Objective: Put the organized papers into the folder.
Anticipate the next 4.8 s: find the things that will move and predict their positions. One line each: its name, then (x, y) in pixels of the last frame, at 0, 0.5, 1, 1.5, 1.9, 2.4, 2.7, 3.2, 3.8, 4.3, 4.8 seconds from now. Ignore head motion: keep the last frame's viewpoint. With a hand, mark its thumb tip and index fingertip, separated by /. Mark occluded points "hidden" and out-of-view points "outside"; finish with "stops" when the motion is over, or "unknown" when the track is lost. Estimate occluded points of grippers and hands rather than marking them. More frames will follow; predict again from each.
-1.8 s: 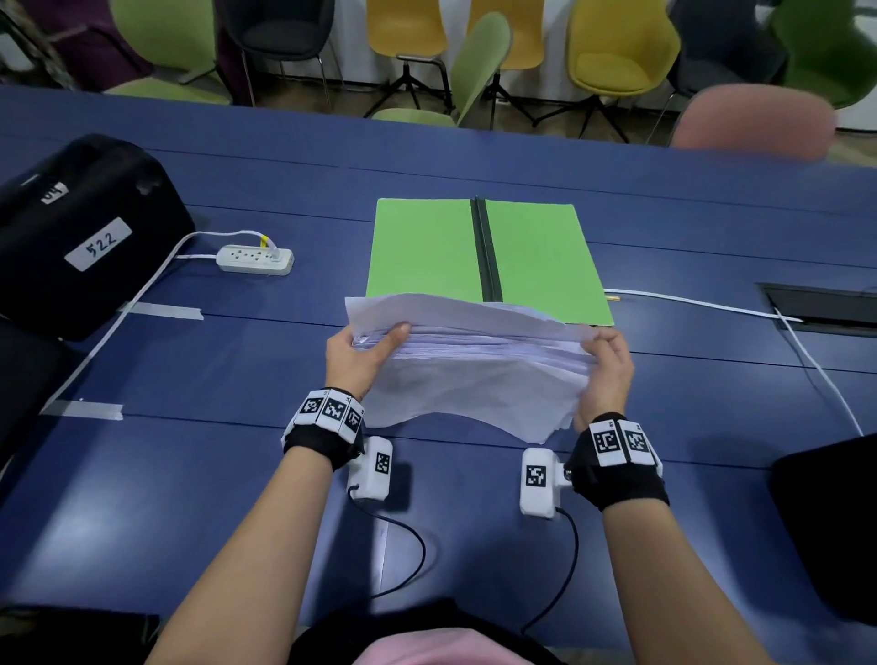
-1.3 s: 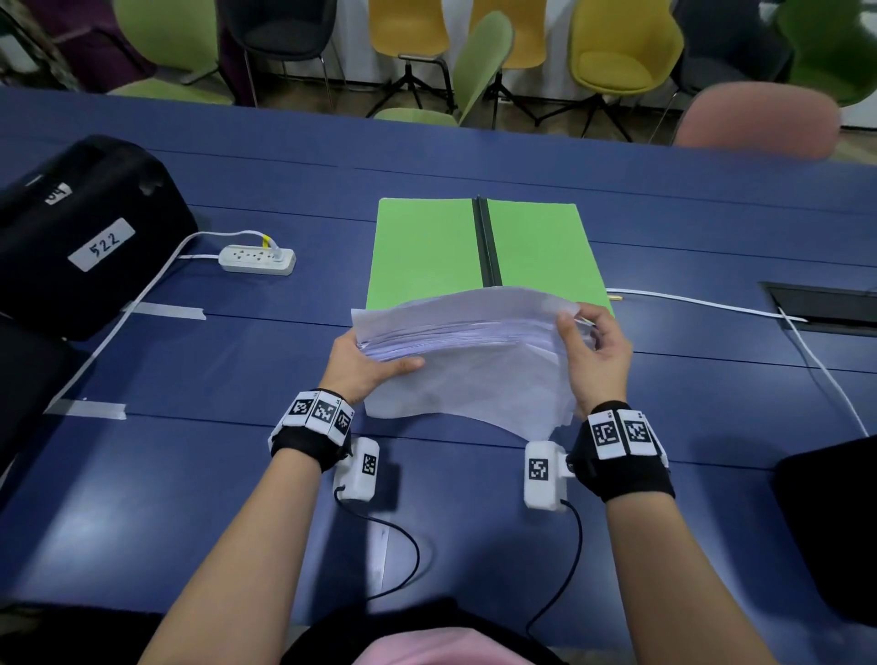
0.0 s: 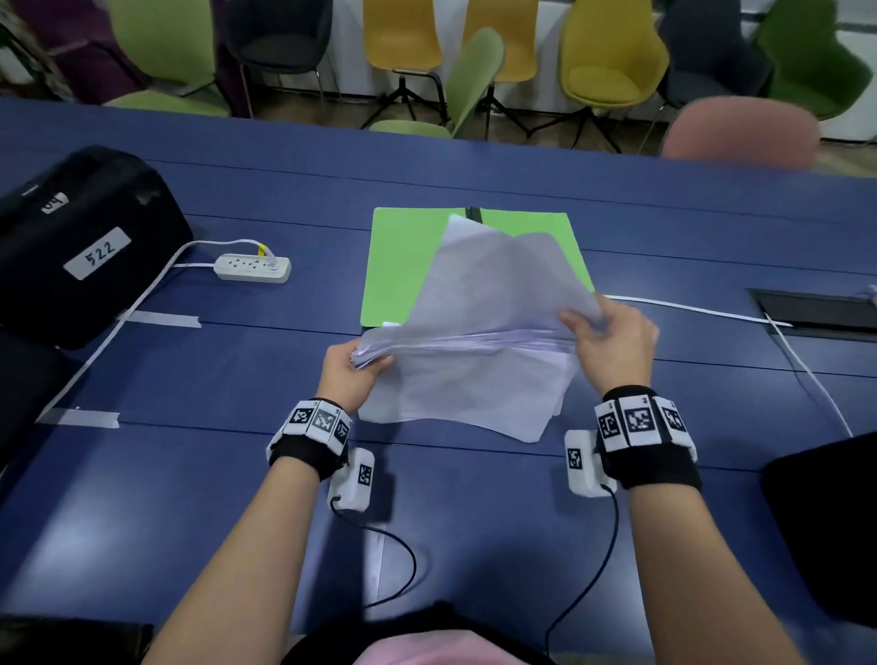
stack of white papers: (480, 343) (484, 373) (476, 376) (459, 383) (439, 380) (461, 326) (465, 378) (471, 367) (472, 364) (468, 356) (479, 376)
left hand: (388, 359)/(389, 347) (376, 362)/(379, 353) (365, 355)/(365, 353) (354, 369)/(359, 363) (352, 353)/(344, 343) (377, 332)/(369, 330) (379, 334)/(359, 333) (377, 311)/(362, 325) (371, 310)/(356, 330) (414, 365)/(388, 325) (390, 353)/(377, 349)
right hand: (569, 307)/(569, 307) (584, 389)/(589, 378) (552, 401)/(566, 344) (539, 395)/(577, 345) (506, 425)/(519, 373) (535, 369)/(554, 358) (534, 379)/(555, 360) (565, 361)/(576, 347) (560, 352)/(576, 344) (513, 400)/(562, 326) (554, 392)/(570, 366)

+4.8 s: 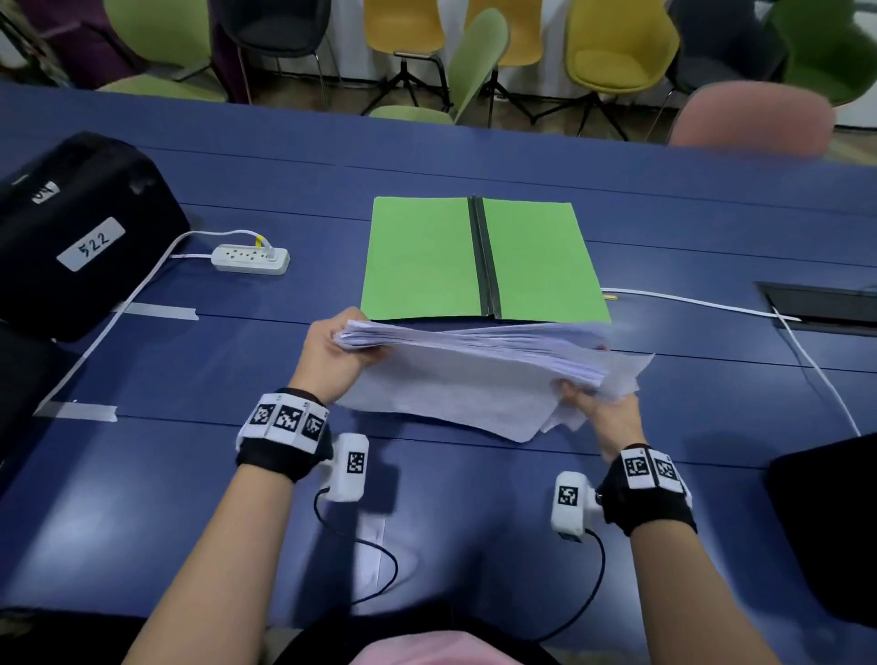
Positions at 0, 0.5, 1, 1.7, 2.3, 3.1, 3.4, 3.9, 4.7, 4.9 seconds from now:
stack of white papers: (480, 373) (469, 328) (469, 376) (466, 373) (454, 372) (463, 401) (482, 391) (475, 364) (474, 366) (477, 373)
left hand: (388, 350)/(376, 346) (354, 326)/(345, 305) (376, 329)/(363, 334) (385, 331)/(372, 333) (382, 318)/(377, 331) (386, 334)/(377, 340) (467, 353)/(430, 364) (410, 335)/(415, 335) (404, 286)/(411, 319) (404, 278)/(363, 339)
right hand: (557, 389)/(572, 363) (563, 362)/(567, 359) (553, 372)/(566, 357) (560, 348)/(569, 349) (523, 421)/(547, 359) (535, 371)/(538, 380) (506, 321)/(515, 340) (518, 376)/(521, 371) (555, 309)/(539, 329) (557, 309)/(557, 344)

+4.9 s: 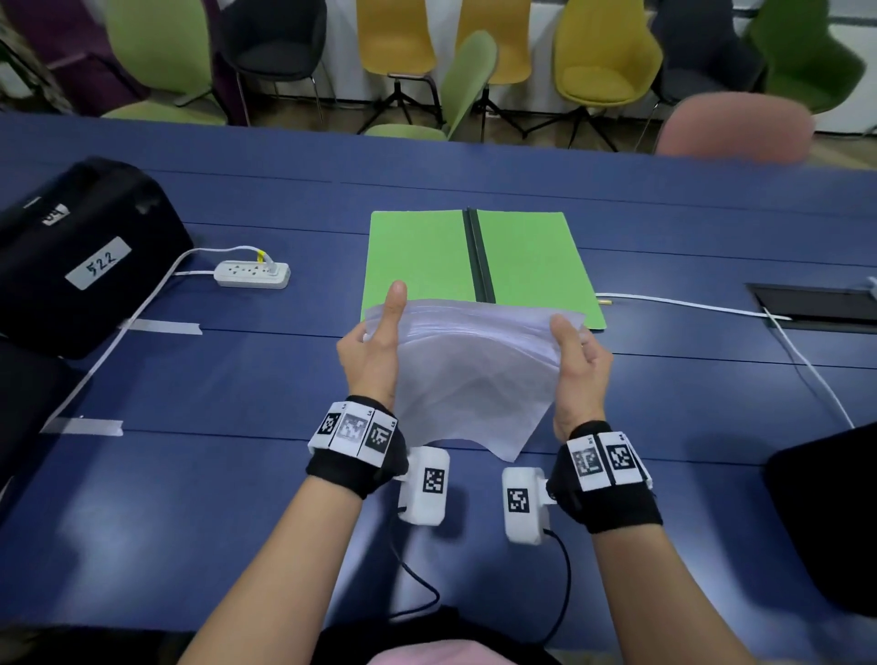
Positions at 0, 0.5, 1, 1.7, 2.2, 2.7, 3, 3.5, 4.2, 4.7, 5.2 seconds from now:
stack of white papers: (476, 373) (471, 382) (489, 352) (467, 390) (473, 356) (454, 393) (456, 400) (453, 389) (454, 400) (488, 405) (484, 379)
left hand: (403, 284)/(365, 343) (425, 305)/(409, 330) (470, 340)/(451, 294) (462, 340)/(427, 339) (368, 309)/(376, 312) (379, 360)/(379, 373) (378, 355)/(374, 365) (385, 332)/(371, 362) (378, 339)/(368, 364) (482, 393)/(456, 353) (428, 342)/(420, 360)
right hand: (550, 309)/(551, 343) (537, 324)/(536, 322) (532, 323)/(535, 325) (478, 330)/(491, 326) (575, 364)/(573, 350) (519, 399)/(527, 387) (540, 375)/(527, 384) (510, 389)/(517, 355) (519, 412)/(527, 404) (536, 343)/(529, 364) (576, 340)/(575, 347)

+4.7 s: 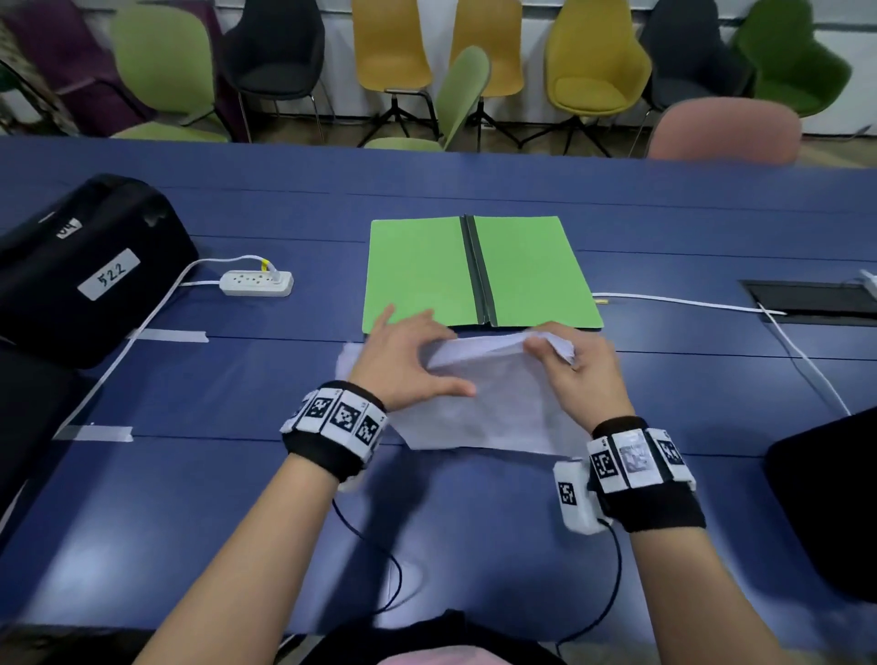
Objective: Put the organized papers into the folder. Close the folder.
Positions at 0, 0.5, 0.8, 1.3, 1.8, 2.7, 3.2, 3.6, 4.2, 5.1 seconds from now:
stack of white papers: (486, 395) (481, 371) (487, 307) (492, 378) (502, 336) (487, 397) (477, 391) (469, 384) (355, 411) (333, 390)
green folder with black spine: (478, 271) (478, 271) (478, 271) (478, 271) (478, 271) (478, 271) (478, 271) (478, 271) (478, 271) (429, 263)
left hand: (480, 383)/(455, 348) (427, 336)/(420, 355) (420, 302)/(424, 300) (443, 311)/(408, 355) (462, 294)/(446, 321) (443, 393)/(439, 395) (433, 396)/(433, 396) (419, 424)/(417, 427) (308, 463)/(304, 462) (269, 447)/(274, 444)
right hand: (530, 333)/(524, 354) (568, 329)/(569, 337) (549, 315)/(547, 307) (552, 328)/(543, 366) (551, 302)/(557, 313) (501, 463)/(518, 449) (501, 421)/(518, 416) (506, 402)/(503, 398) (500, 347)/(500, 335) (497, 347)/(506, 342)

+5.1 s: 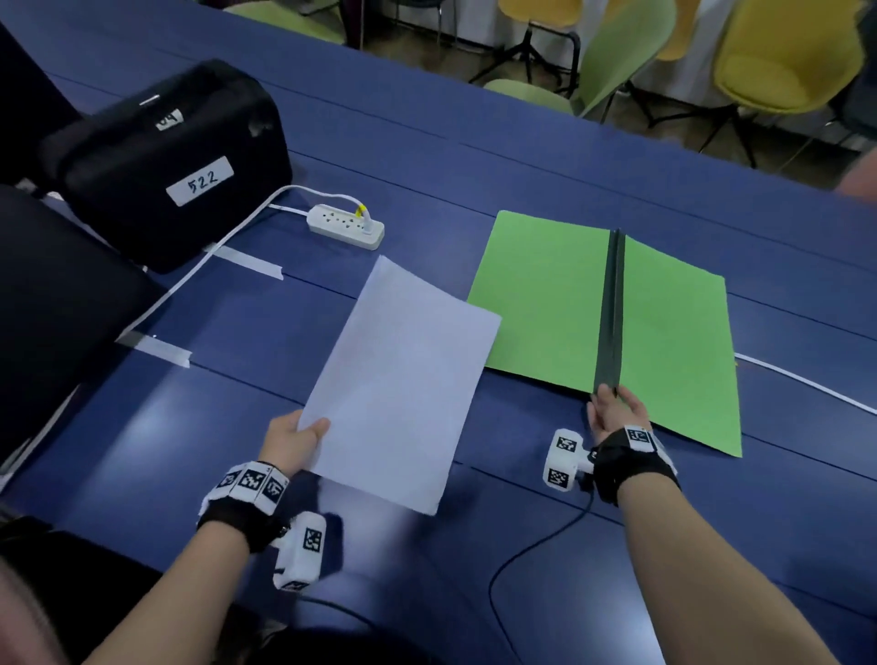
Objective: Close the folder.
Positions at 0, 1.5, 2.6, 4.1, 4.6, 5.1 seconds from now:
stack of white papers: (403, 381) (532, 418) (563, 504) hidden hidden hidden
green folder with black spine: (611, 319) (450, 535) (473, 482) (570, 521) (516, 511) (401, 450)
left hand: (323, 425)/(328, 421) (442, 448)/(444, 440) (362, 467)/(307, 433) (518, 495)/(468, 469) (448, 492)/(435, 469) (331, 441)/(323, 437)
right hand: (599, 390)/(610, 385) (541, 484)/(557, 461) (602, 564)/(615, 541) (629, 569)/(634, 559) (578, 543)/(588, 546) (470, 485)/(463, 479)

